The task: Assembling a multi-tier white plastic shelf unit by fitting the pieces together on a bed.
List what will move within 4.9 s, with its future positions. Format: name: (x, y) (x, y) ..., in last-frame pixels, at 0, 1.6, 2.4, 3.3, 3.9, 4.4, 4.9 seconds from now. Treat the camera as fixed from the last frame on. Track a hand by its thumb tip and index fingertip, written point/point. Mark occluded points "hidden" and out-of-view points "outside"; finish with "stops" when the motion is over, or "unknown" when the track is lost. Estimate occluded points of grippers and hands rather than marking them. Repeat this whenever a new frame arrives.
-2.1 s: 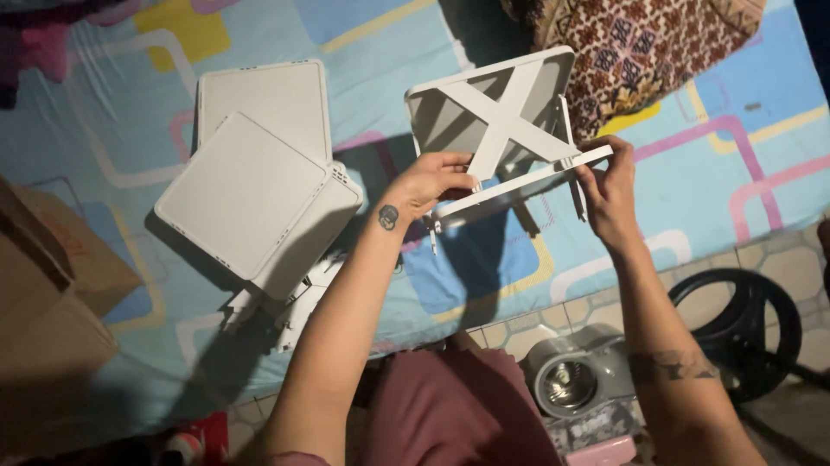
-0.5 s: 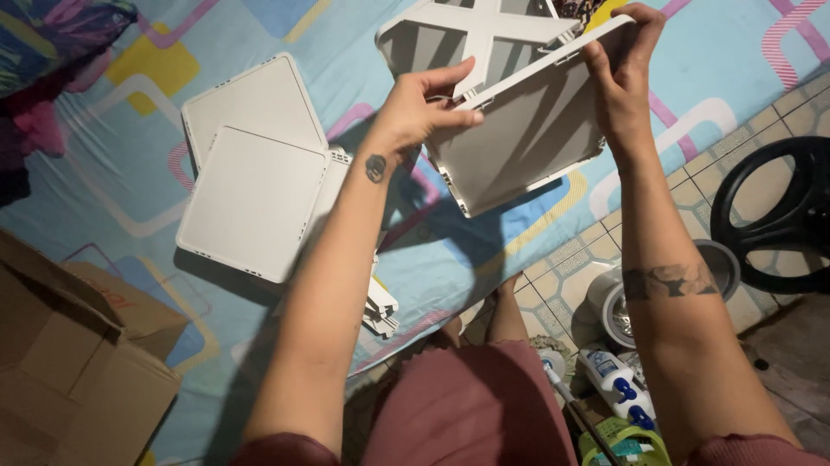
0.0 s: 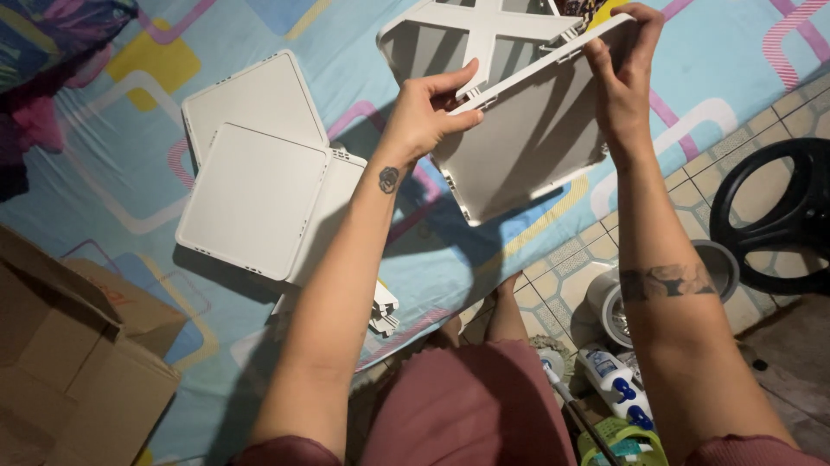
white plastic shelf panel: (532, 135) (514, 105) (508, 109) (504, 104) (498, 101) (500, 102) (480, 97)
white shelf panel with X-shaped supports: (473, 32) (448, 32) (447, 27) (439, 31) (434, 30) (437, 30) (445, 14)
left hand: (479, 119)/(477, 64) (474, 110)/(473, 66) (470, 108)/(449, 81) (467, 102)/(446, 64) (450, 86)/(440, 54) (454, 81)/(443, 48) (444, 75)/(424, 41)
right hand: (586, 42)/(616, 19) (480, 10)/(519, 9) (456, 40)/(494, 18) (455, 27)/(486, 35) (449, 10)/(479, 24) (449, 11)/(475, 10) (456, 4)/(492, 9)

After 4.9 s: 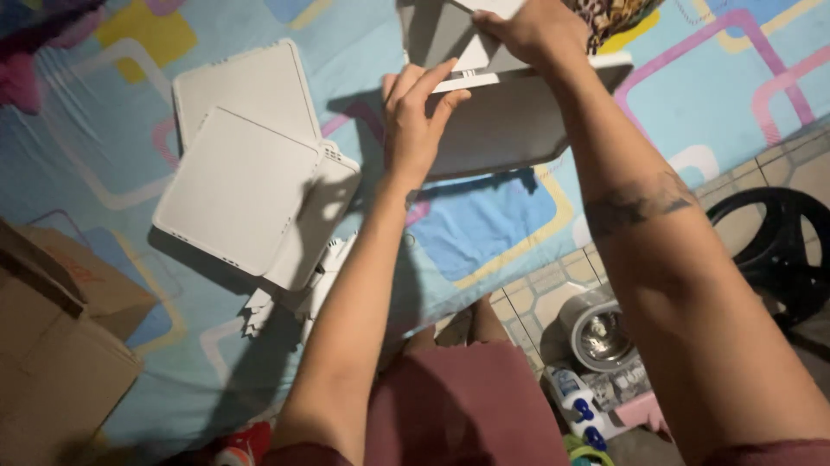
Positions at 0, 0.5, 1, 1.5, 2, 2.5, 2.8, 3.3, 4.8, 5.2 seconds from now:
white plastic shelf panel: (499, 123) (452, 121) (424, 137) (394, 143) (387, 139) (379, 140) (370, 135) (377, 134) (407, 119) (408, 131)
white shelf panel with X-shaped supports: (467, 28) (516, 53) (506, 55) (471, 62) (459, 61) (450, 58) (439, 59) (448, 56) (519, 91) (562, 92)
left hand: (466, 95)/(450, 59) (442, 94)/(420, 90) (401, 123)/(383, 110) (355, 130)/(347, 121) (352, 124)/(343, 112) (359, 127)/(330, 105) (357, 127)/(323, 100) (360, 132)/(332, 103) (396, 117)/(379, 72) (396, 137)/(365, 74)
right hand: (480, 20)/(514, 30) (496, 69)/(490, 91) (438, 92)/(454, 61) (381, 115)/(382, 78) (368, 111)/(367, 79) (350, 104)/(369, 89) (348, 102)/(366, 95) (356, 105)/(376, 98) (506, 62)/(501, 39) (566, 82)/(562, 41)

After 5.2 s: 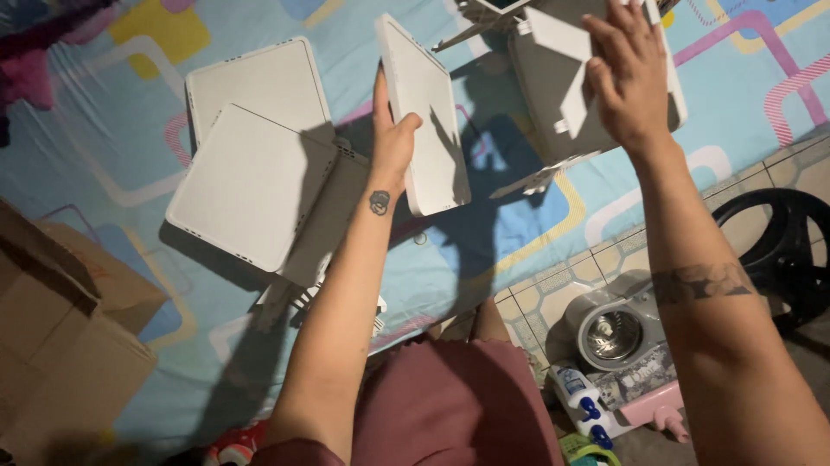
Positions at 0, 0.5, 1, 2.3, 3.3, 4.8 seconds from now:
white plastic shelf panel: (428, 116) (470, 116) (439, 125) (437, 109) (437, 146) (521, 151)
white shelf panel with X-shaped supports: (584, 75) (596, 79) (605, 69) (600, 91) (537, 91) (449, 97)
left hand: (416, 122)/(387, 59) (459, 125)/(439, 56) (432, 128)/(403, 72) (415, 57)/(426, 63) (393, 179)/(407, 170) (387, 128)/(379, 118)
right hand: (587, 65)/(584, 25) (618, 64)/(614, 23) (638, 96)/(630, 48) (516, 162)/(519, 154) (477, 174)/(477, 169) (502, 176)/(497, 166)

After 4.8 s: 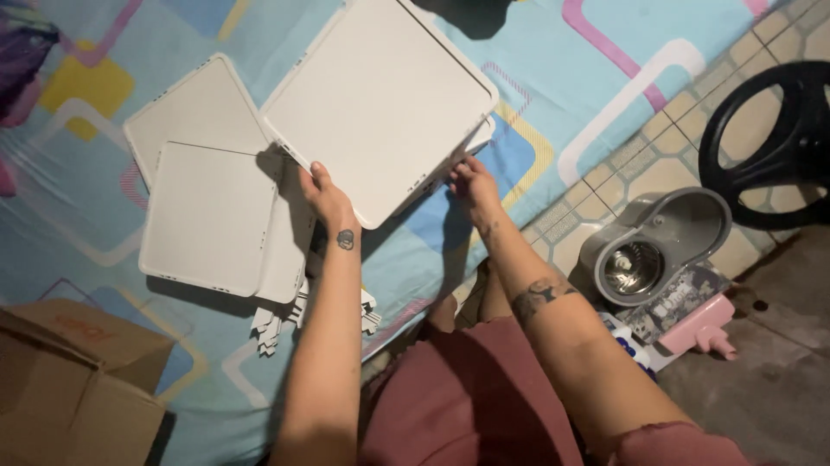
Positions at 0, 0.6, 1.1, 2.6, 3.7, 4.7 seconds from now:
white plastic shelf panel: (477, 135) (473, 147) (475, 145) (474, 158) (465, 113) (447, 140)
white shelf panel with X-shaped supports: (379, 106) (384, 104) (392, 111) (389, 116) (384, 74) (364, 101)
left hand: (316, 164)/(309, 152) (318, 152)/(317, 140) (321, 147)/(321, 134) (452, 204)/(429, 197) (460, 145)/(451, 130) (447, 159)/(441, 154)
right hand: (463, 165)/(457, 156) (446, 178)/(453, 158) (447, 181)/(452, 156) (484, 170)/(485, 159) (499, 110)/(492, 109) (502, 130)/(484, 126)

